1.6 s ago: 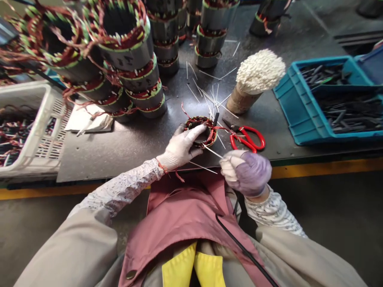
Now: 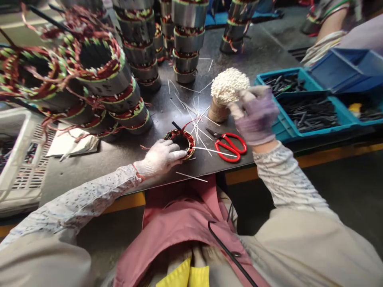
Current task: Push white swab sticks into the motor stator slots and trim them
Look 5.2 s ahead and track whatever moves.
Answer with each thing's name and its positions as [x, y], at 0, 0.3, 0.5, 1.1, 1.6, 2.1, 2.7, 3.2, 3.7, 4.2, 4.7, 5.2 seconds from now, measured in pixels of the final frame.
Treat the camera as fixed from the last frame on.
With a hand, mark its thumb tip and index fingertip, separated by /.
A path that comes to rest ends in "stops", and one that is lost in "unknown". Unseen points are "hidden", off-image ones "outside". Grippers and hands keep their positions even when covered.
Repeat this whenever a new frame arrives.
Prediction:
white swab stick: [215, 151] [217, 152] [214, 152] [219, 157] [220, 146] [220, 147] [219, 148] [219, 147] [221, 147] [217, 152] [212, 132] [203, 119]
white swab stick: hidden hidden hidden [198, 170] [203, 168] [191, 174] [187, 165] [188, 161] [193, 165] [189, 178] [210, 162] [218, 134]
left hand: [180, 160]/[185, 155] [181, 162]/[185, 155] [180, 162]/[182, 157] [181, 165]/[185, 159] [183, 161]/[189, 154] [182, 160]/[188, 150] [186, 158]/[189, 156] [186, 157]/[190, 157] [185, 157]/[189, 152] [168, 155]/[176, 152] [173, 160]/[179, 156] [184, 156]/[187, 150]

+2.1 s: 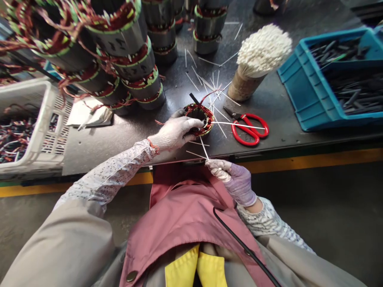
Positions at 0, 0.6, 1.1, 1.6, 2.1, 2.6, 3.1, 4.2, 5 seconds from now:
white swab stick: [239, 125] [238, 125] [238, 124] [241, 124] [235, 130] [233, 107] [223, 91] [224, 86] [225, 87]
white swab stick: [204, 149] [201, 138] [202, 135] [208, 138] [201, 154] [226, 139] [240, 108] [240, 112] [239, 114]
white swab stick: hidden hidden hidden hidden hidden hidden [216, 137] [201, 137] [202, 137]
left hand: [194, 137]/[202, 126] [199, 133]/[203, 133] [199, 133]/[204, 134] [198, 133]/[203, 129] [180, 131]/[188, 129] [185, 136]/[191, 133] [196, 133]/[201, 127] [196, 129]/[200, 116] [196, 129]/[201, 125]
right hand: [212, 168]/[209, 161] [197, 141]/[198, 145] [197, 136]/[200, 142] [205, 144]/[206, 151] [241, 70]/[250, 59] [302, 12]/[295, 23] [235, 159]/[239, 161] [205, 141]/[203, 140] [200, 135]/[200, 138]

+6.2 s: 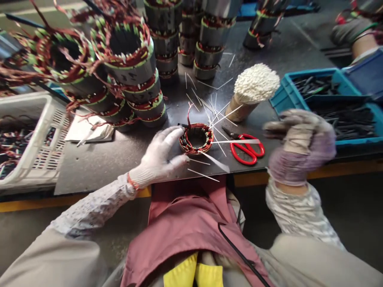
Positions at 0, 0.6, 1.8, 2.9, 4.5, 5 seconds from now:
copper-wound motor stator: [196, 139] [189, 144] [187, 143] [181, 143] [124, 142] [124, 142]
copper-wound motor stator: hidden hidden hidden outside outside [204, 1]
red-handled scissors: [244, 147] [224, 177] [224, 159] [218, 153] [220, 137] [220, 137]
stack of motor stators: [165, 46] [165, 46] [165, 46] [165, 46] [184, 79] [195, 76]
white swab stick: [226, 116] [216, 118] hidden hidden hidden hidden
white swab stick: [236, 142] [228, 143] hidden hidden hidden hidden
left hand: [190, 158]/[191, 133] [189, 161]/[191, 151] [198, 162]/[204, 142] [191, 161]/[198, 144] [190, 13]/outside [238, 17]/[208, 6]
right hand: [263, 124]/[249, 119] [221, 175]/[220, 159] [214, 153]/[214, 142] [209, 150]/[206, 143] [177, 104]/[178, 110] unknown

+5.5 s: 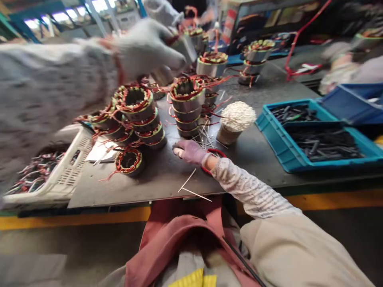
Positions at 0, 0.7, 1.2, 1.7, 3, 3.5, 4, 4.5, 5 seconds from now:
copper-wound motor stator: [130, 163] [130, 163] [128, 164] [105, 171] [108, 170] stops
copper-wound motor stator: [172, 61] [186, 166] [182, 167] [182, 167] [189, 164] [189, 165] [185, 163] [186, 163] [184, 159]
white swab stick: hidden hidden hidden [227, 157] [195, 191] [194, 189] [190, 181] [193, 185] [195, 189]
left hand: [182, 69]/[182, 62] [186, 183]/[191, 171] [136, 178]/[145, 166] [127, 174]/[134, 165] [186, 178]/[192, 163] [187, 178]/[191, 160] [189, 174]/[193, 172] [189, 174]/[195, 171] [190, 177]/[195, 171]
right hand: [176, 150]/[177, 152] [226, 129]/[231, 127] unknown

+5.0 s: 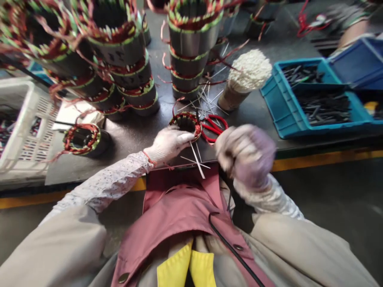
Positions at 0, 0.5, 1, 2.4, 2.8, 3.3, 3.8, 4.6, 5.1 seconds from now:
copper-wound motor stator: [186, 128] [185, 131] [185, 132] [193, 135] [192, 131] [192, 133] [192, 132] [190, 138] [190, 136]
white swab stick: [197, 159] [202, 156] [208, 152] [230, 126] [229, 126] [229, 127] [229, 125] [223, 141] [224, 116]
white swab stick: hidden hidden hidden [199, 142] [198, 151] [198, 153] [195, 161] [192, 175] [222, 154]
left hand: [192, 148]/[197, 141] [193, 148]/[194, 145] [180, 148]/[186, 145] [192, 143]/[195, 130] [195, 146]/[199, 146] [194, 146]/[200, 147] [194, 145]/[199, 146] [176, 146]/[186, 148] [179, 148]/[192, 146]

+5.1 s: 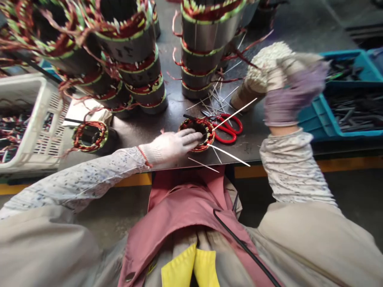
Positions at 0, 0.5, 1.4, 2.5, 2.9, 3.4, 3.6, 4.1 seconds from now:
copper-wound motor stator: [197, 135] [199, 129] stops
white swab stick: [235, 113] [222, 95] [222, 95] [224, 93] stops
white swab stick: [230, 155] [240, 124] stops
white swab stick: hidden [227, 141] [209, 156] [211, 163] stops
left hand: [184, 147]/[198, 145] [196, 148]/[202, 138] [197, 147]/[204, 132] [199, 147]/[205, 135] stops
right hand: [270, 68]/[274, 64] [241, 170]/[236, 164] [220, 177]/[217, 172] [224, 179]/[220, 177] [222, 178]/[219, 176] stops

